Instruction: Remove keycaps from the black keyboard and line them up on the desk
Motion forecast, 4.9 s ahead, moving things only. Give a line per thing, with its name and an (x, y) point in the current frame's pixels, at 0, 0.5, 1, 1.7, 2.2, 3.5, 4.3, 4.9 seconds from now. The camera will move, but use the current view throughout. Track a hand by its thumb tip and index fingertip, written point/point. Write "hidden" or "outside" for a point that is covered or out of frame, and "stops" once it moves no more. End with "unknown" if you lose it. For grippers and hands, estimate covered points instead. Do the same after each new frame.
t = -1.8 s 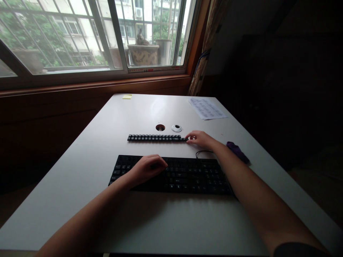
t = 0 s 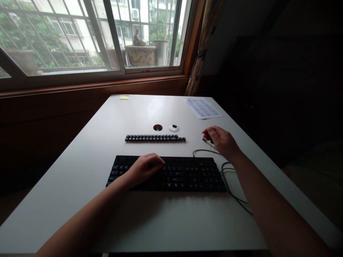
wire keycap puller with black handle: (210, 141) (237, 165) (218, 163) (214, 158) (211, 160) (175, 161) (190, 158) (181, 173)
left hand: (162, 166)/(165, 165) (149, 158)/(151, 158) (147, 158)/(147, 160) (147, 156)/(148, 157) (146, 157)/(148, 158) (161, 169)/(162, 164) (158, 165)/(161, 162) (163, 173)/(163, 168)
right hand: (209, 129)/(204, 134) (248, 153)/(237, 157) (225, 158)/(223, 160) (206, 156)/(209, 160) (213, 152)/(214, 157) (179, 154)/(179, 157) (194, 157)/(192, 159) (172, 174)/(172, 166)

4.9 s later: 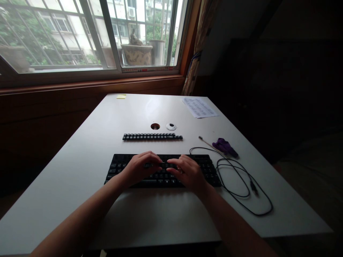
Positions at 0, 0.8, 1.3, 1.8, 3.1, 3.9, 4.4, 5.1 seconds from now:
black keycap: (165, 165) (190, 138) (187, 137) (185, 137) stops
right hand: (170, 170)/(169, 163) (192, 140)/(191, 138) (189, 138)/(188, 137) (186, 139)/(185, 137) stops

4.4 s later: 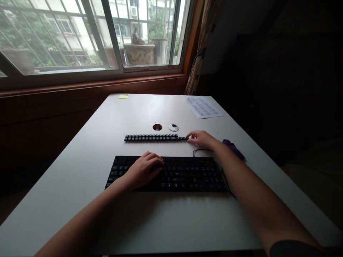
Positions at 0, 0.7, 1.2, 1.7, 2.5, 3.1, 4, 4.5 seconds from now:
wire keycap puller with black handle: hidden hidden hidden (219, 145) (218, 158) (216, 160) (190, 157) (171, 160)
left hand: (161, 169)/(164, 166) (160, 169)/(164, 166) (160, 169)/(164, 166) (159, 169)/(164, 164) (161, 166)/(163, 162) (161, 166)/(163, 163) (162, 166)/(163, 161) (160, 164)/(160, 159)
right hand: (189, 140)/(186, 138) (189, 141)/(186, 138) (189, 140)/(187, 136) (218, 131)/(210, 136) (216, 152)/(216, 158) (219, 148)/(216, 156) (193, 149)/(191, 154) (172, 157)/(171, 159)

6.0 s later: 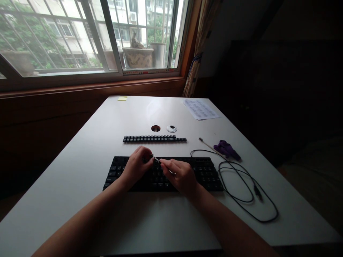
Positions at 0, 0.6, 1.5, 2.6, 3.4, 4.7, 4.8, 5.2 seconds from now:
wire keycap puller with black handle: (163, 165) (167, 164) (174, 175) hidden hidden hidden hidden hidden
black keycap: (151, 157) (154, 157) (160, 166) (192, 140) (189, 139) stops
left hand: (153, 158)/(151, 156) (154, 156)/(154, 154) (158, 165)/(156, 156) (148, 155)/(147, 156) stops
right hand: (164, 168)/(158, 162) (168, 166)/(162, 161) (164, 170)/(162, 162) (193, 142)/(192, 140) (191, 141)/(189, 139) stops

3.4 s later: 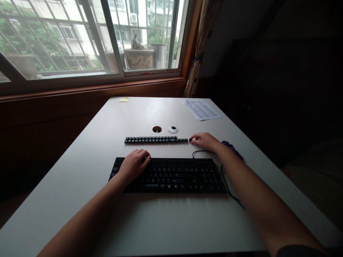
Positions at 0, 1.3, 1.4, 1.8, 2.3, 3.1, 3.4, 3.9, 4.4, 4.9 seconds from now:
wire keycap puller with black handle: hidden hidden hidden hidden hidden hidden hidden (224, 149) (220, 158) (218, 158)
right hand: (192, 142)/(190, 139) (192, 142)/(189, 140) (192, 142)/(189, 140) (192, 142)/(189, 140) (192, 142)/(189, 140) (191, 142)/(189, 140) (194, 137)/(192, 135) (226, 138)/(220, 148) (216, 152)/(217, 161) (212, 157)/(216, 164)

